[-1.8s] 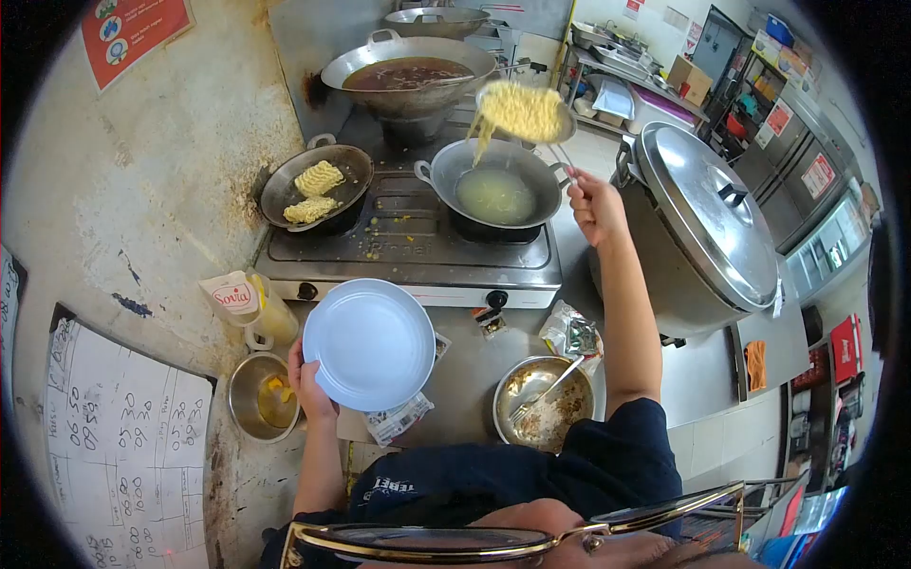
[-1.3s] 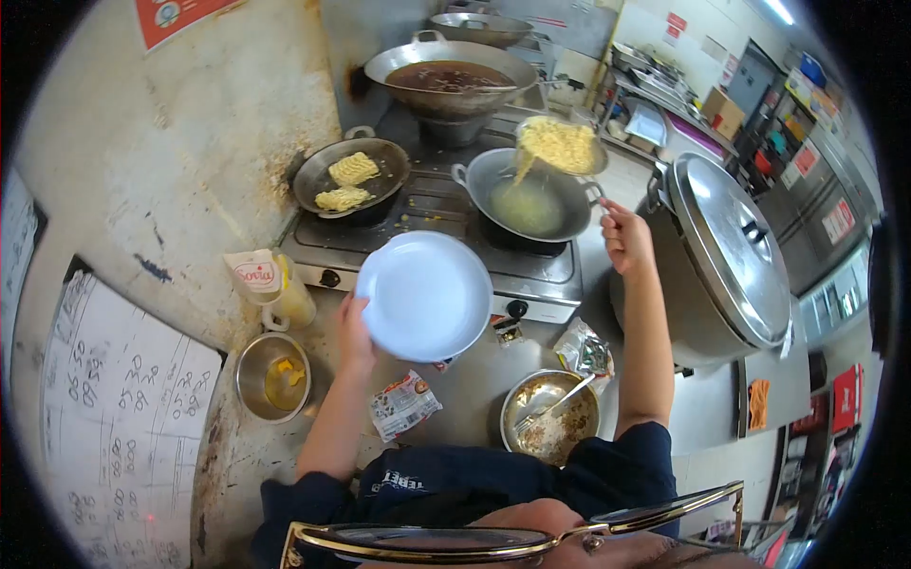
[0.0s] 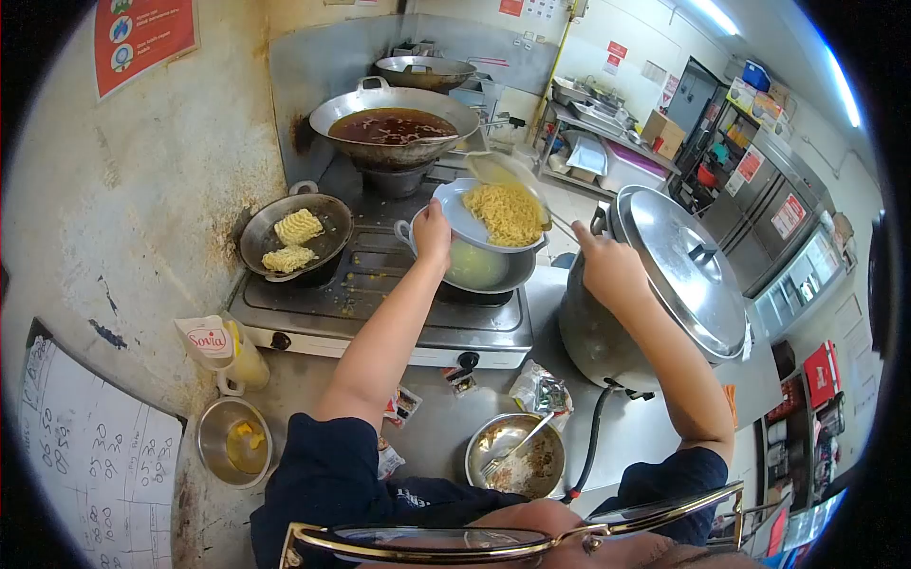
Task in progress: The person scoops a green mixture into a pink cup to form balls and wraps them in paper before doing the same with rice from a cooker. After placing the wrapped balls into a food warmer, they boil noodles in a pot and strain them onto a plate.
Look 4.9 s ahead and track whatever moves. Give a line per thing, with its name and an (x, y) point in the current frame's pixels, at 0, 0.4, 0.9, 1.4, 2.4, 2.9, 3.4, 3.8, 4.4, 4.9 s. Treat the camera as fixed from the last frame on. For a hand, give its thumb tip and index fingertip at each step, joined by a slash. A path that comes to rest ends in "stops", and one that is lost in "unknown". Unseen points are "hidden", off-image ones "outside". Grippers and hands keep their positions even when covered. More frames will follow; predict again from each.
light blue plate: (488, 216) (471, 214) (472, 220) (453, 221) (356, 291) (363, 297) (355, 316) (341, 334) (344, 336) (352, 333)
metal mesh strainer: (510, 186) (489, 190) (472, 193) (477, 171) (467, 251) (485, 197) (502, 213) (500, 239) (465, 238) (471, 229)
boiled yellow noodles: (505, 213) (492, 223) (494, 230) (457, 230) (360, 303) (366, 308) (360, 329) (346, 346) (348, 348) (356, 344)
left hand: (436, 195)/(447, 200) (416, 194)/(428, 196) (414, 198)/(428, 202) (396, 211)/(410, 211) (288, 294)/(303, 288) (293, 297)/(310, 294) (287, 320)/(303, 313) (275, 342)/(290, 333) (276, 342)/(293, 334) (285, 338)/(301, 330)
right hand: (594, 254)/(578, 219) (601, 255)/(580, 221) (596, 237)/(567, 207) (585, 238)/(565, 206) (516, 282)/(506, 278) (539, 243)/(527, 238) (544, 260)/(535, 251) (544, 279)/(535, 266) (515, 276)/(506, 270) (519, 274)/(510, 268)

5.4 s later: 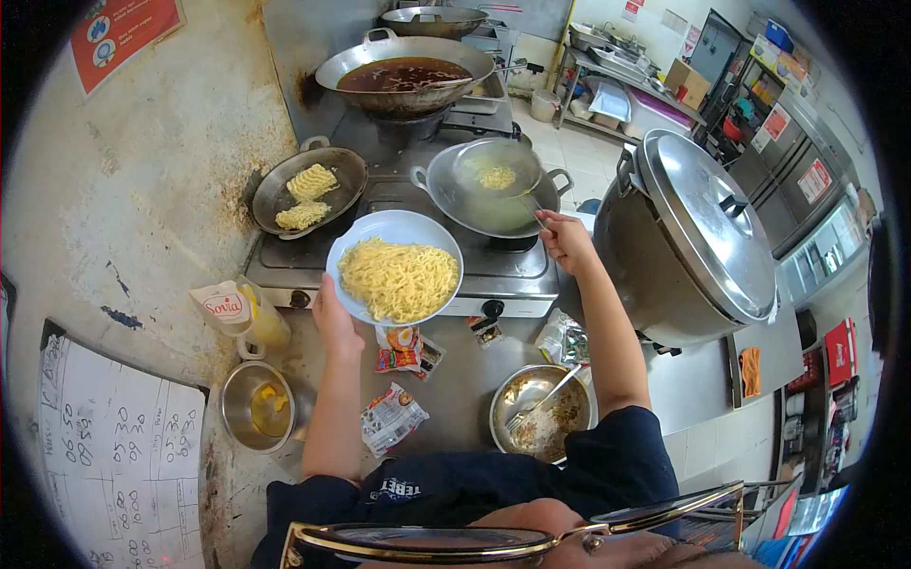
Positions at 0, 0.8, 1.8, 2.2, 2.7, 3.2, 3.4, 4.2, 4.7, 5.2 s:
light blue plate: (394, 267) (424, 218) (449, 189) (454, 190) (444, 235) (636, 442) (649, 439) (690, 402) stops
metal mesh strainer: (497, 169) (495, 173) (453, 140) (499, 105) (554, 145) (803, 414) (785, 420) (612, 441) (253, 434) (386, 481)
boiled yellow noodles: (400, 279) (429, 228) (455, 196) (459, 197) (448, 245) (634, 448) (647, 445) (696, 398) stops
left hand: (326, 271)/(341, 267) (355, 213)/(373, 211) (379, 185)/(395, 180) (379, 192)/(396, 187) (368, 226)/(386, 222) (626, 413)/(631, 417) (642, 412)/(641, 408) (594, 493)/(600, 483) (463, 501)/(469, 486) (529, 483)/(540, 474)
right hand: (547, 217)/(537, 210) (554, 220)/(544, 211) (596, 209)/(568, 178) (590, 190)/(585, 161) (583, 222)/(575, 202) (746, 370)/(731, 352) (741, 422)/(726, 406) (596, 435)/(574, 422) (310, 438)/(299, 428) (572, 410)/(576, 397)

